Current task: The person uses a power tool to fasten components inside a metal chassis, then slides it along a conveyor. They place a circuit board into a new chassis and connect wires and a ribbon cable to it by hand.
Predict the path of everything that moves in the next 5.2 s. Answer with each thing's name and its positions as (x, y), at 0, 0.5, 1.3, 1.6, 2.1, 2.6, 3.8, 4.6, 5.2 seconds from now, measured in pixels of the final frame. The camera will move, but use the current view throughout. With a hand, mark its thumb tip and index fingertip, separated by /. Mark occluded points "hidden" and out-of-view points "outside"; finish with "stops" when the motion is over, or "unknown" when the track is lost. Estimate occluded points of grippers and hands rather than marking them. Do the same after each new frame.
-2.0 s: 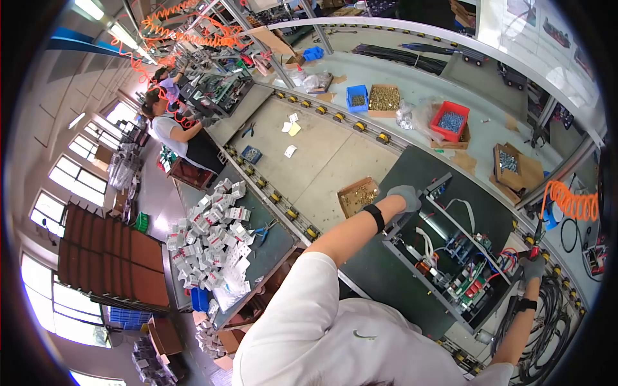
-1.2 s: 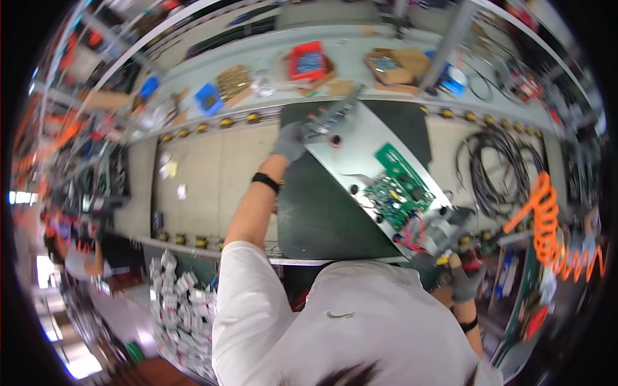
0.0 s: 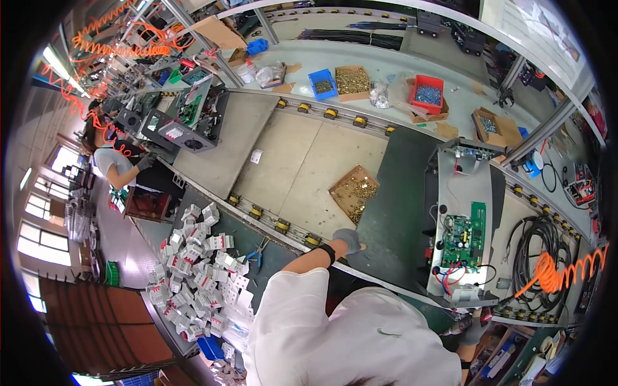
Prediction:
dark green pallet: (425, 212) (475, 237) (534, 269) stops
red pneumatic screwdriver with orange hose: (475, 317) (473, 296) (466, 261) (421, 235) (385, 208) (358, 195) (413, 246) (416, 213) (421, 246)
metal chassis with circuit board and loose wires: (191, 116) (191, 116) (191, 116) (191, 116) (191, 116) (191, 116) (287, 128) (329, 148) (327, 179)
grey pallet: (220, 140) (220, 140) (220, 140) (220, 140) (224, 143) (232, 148) (326, 182) (364, 203) (364, 203)
left hand: (364, 247)/(350, 242) (424, 276)/(419, 270) (303, 244)/(306, 243) (257, 202)/(255, 202) (235, 180)/(230, 178) (248, 188)/(240, 185) (302, 231)/(305, 209) (335, 224)/(339, 215) (342, 266)/(351, 253)
right hand: (480, 307)/(485, 300) (528, 325)/(533, 325) (457, 250)/(466, 244) (406, 228)/(419, 221) (369, 205)/(385, 199) (348, 191)/(361, 185) (402, 237)/(416, 234) (402, 208)/(418, 191) (407, 245)/(414, 231)

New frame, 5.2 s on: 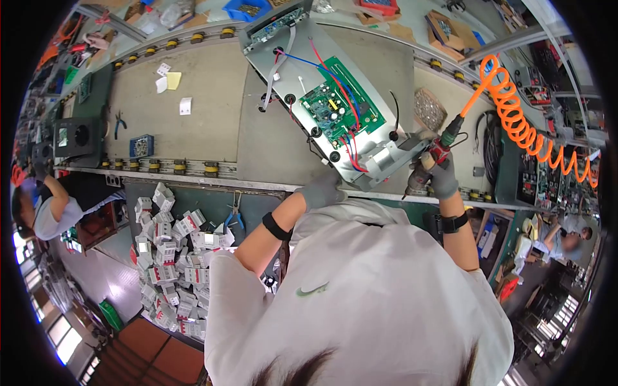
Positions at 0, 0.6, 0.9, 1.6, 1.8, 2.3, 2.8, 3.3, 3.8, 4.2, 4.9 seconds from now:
red pneumatic screwdriver with orange hose: (436, 154) (462, 156) (461, 158) (462, 161) (462, 159) (477, 161) (503, 175) (463, 238) (453, 219) (450, 216) (448, 215)
metal chassis with circuit board and loose wires: (328, 98) (367, 113) (364, 114) (363, 117) (362, 116) (368, 119) (417, 123) (411, 121) stops
grey pallet: (323, 116) (323, 116) (323, 116) (324, 118) (326, 115) (334, 121) (372, 123) (372, 123) (370, 128) (359, 127) (362, 118)
left hand: (345, 193)/(346, 176) (383, 177)/(376, 173) (378, 178)/(377, 170) (235, 162)/(229, 165) (234, 155)/(229, 160) (253, 155)/(245, 157) (274, 146)/(262, 142) (270, 141)/(272, 138) (308, 134)/(309, 137) (296, 138)/(295, 140) (293, 108)/(291, 104)
right hand: (423, 156)/(422, 139) (449, 160)/(452, 142) (447, 161)/(451, 142) (449, 161)/(452, 141) (450, 160)/(453, 141) (468, 160)/(466, 144) (495, 168)/(497, 160) (464, 228)/(469, 228) (451, 217)/(458, 216) (446, 215)/(453, 211) (444, 217)/(444, 217)

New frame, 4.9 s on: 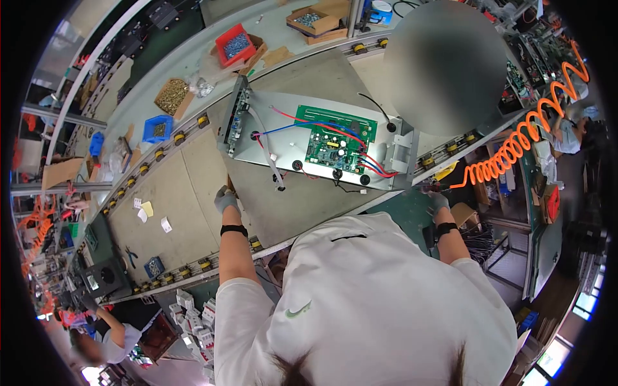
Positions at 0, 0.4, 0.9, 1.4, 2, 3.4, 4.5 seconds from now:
grey ribbon cable: (266, 145) (266, 145) (265, 143) (266, 136) (273, 137) (282, 130) (279, 130)
blue wire with ring terminal: (304, 124) (304, 124) (304, 124) (285, 142) (359, 175) (296, 145) (296, 145)
left hand: (230, 189)/(228, 186) (250, 179)/(241, 173) (275, 163)/(266, 157) (294, 176)/(286, 157) (288, 168)/(287, 153) (309, 152)/(308, 151) (296, 151)/(292, 148)
right hand: (428, 193)/(430, 192) (447, 150)/(444, 143) (308, 118)/(302, 111) (270, 125)/(267, 120) (336, 178)/(315, 165) (315, 138)/(310, 134) (314, 136)/(304, 137)

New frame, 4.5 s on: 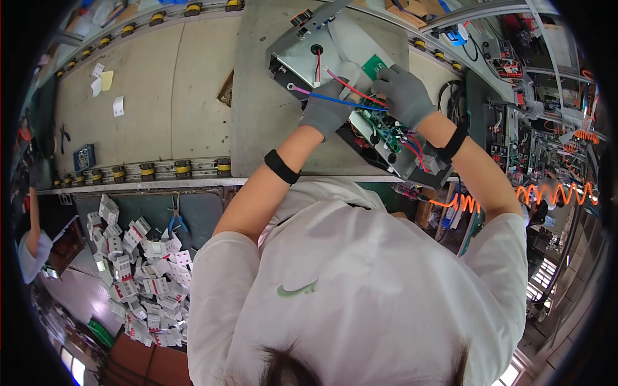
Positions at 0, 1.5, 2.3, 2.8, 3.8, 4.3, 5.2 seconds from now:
grey ribbon cable: (346, 63) (377, 51) (391, 61) hidden hidden hidden (385, 55)
left hand: (357, 95)/(347, 88) (375, 89)/(370, 80) (380, 94)/(375, 85) (373, 98)/(369, 90) (375, 100)/(373, 91) (384, 96)/(387, 86) (373, 89)/(376, 85)
right hand: (385, 94)/(377, 89) (440, 148)/(451, 133) (447, 148)/(449, 144) (442, 150)/(442, 148) (437, 146)/(436, 148) (436, 148)/(437, 148) (447, 149)/(448, 147)

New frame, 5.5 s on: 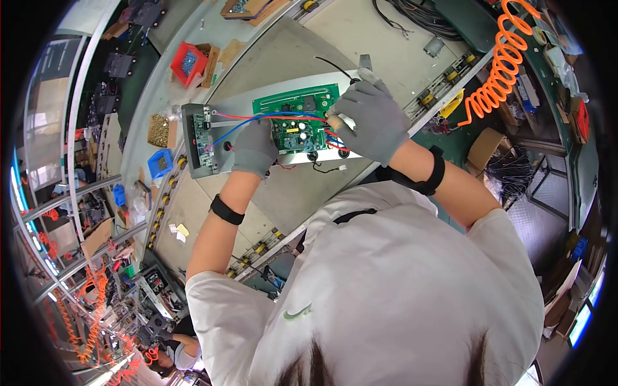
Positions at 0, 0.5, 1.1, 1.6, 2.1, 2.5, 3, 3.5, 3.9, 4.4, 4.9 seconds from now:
grey ribbon cable: (232, 124) hidden hidden hidden (243, 153) stops
thick black wire: (336, 66) (336, 66) (336, 66) (336, 66) hidden hidden hidden (323, 65) (307, 77) (326, 95) hidden
left hand: (267, 134)/(270, 124) (266, 128)/(266, 120) (262, 124)/(256, 122) (271, 145)/(260, 146) outside (337, 385)/(322, 364) outside/(290, 383) (253, 244)/(255, 236) (263, 230)/(265, 222) (272, 226)/(274, 217) (271, 228)/(272, 218)
right hand: (338, 118)/(342, 115) (334, 123)/(339, 118) (332, 124)/(337, 122) (335, 125)/(341, 122) (343, 127)/(340, 119) (337, 121)/(340, 115) (323, 87)/(325, 75) (340, 71)/(345, 62) (296, 74)/(303, 77) (336, 89)/(334, 84) (338, 103)/(331, 91)

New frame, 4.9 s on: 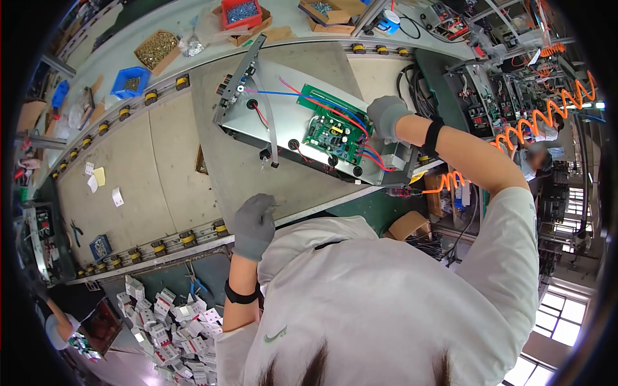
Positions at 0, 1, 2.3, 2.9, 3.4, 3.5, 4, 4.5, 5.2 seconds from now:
thin black wire with white connector: (338, 175) (338, 175) (338, 175) (338, 175) (339, 178) (342, 175) (328, 164) (325, 158) (333, 142)
left hand: (265, 212)/(273, 202) (266, 206)/(273, 199) (256, 207)/(261, 197) (265, 205)/(273, 195) (300, 185)/(301, 179) (302, 179)/(299, 174) (304, 157)/(301, 163) (315, 170)/(321, 173) (306, 155)/(307, 154)
right hand: (383, 132)/(379, 121) (379, 129)/(374, 120) (375, 119)/(374, 112) (377, 131)/(374, 123) (357, 190)/(355, 182) (361, 187)/(360, 179) (328, 170)/(334, 161) (326, 163)/(327, 158) (333, 150)/(328, 143)

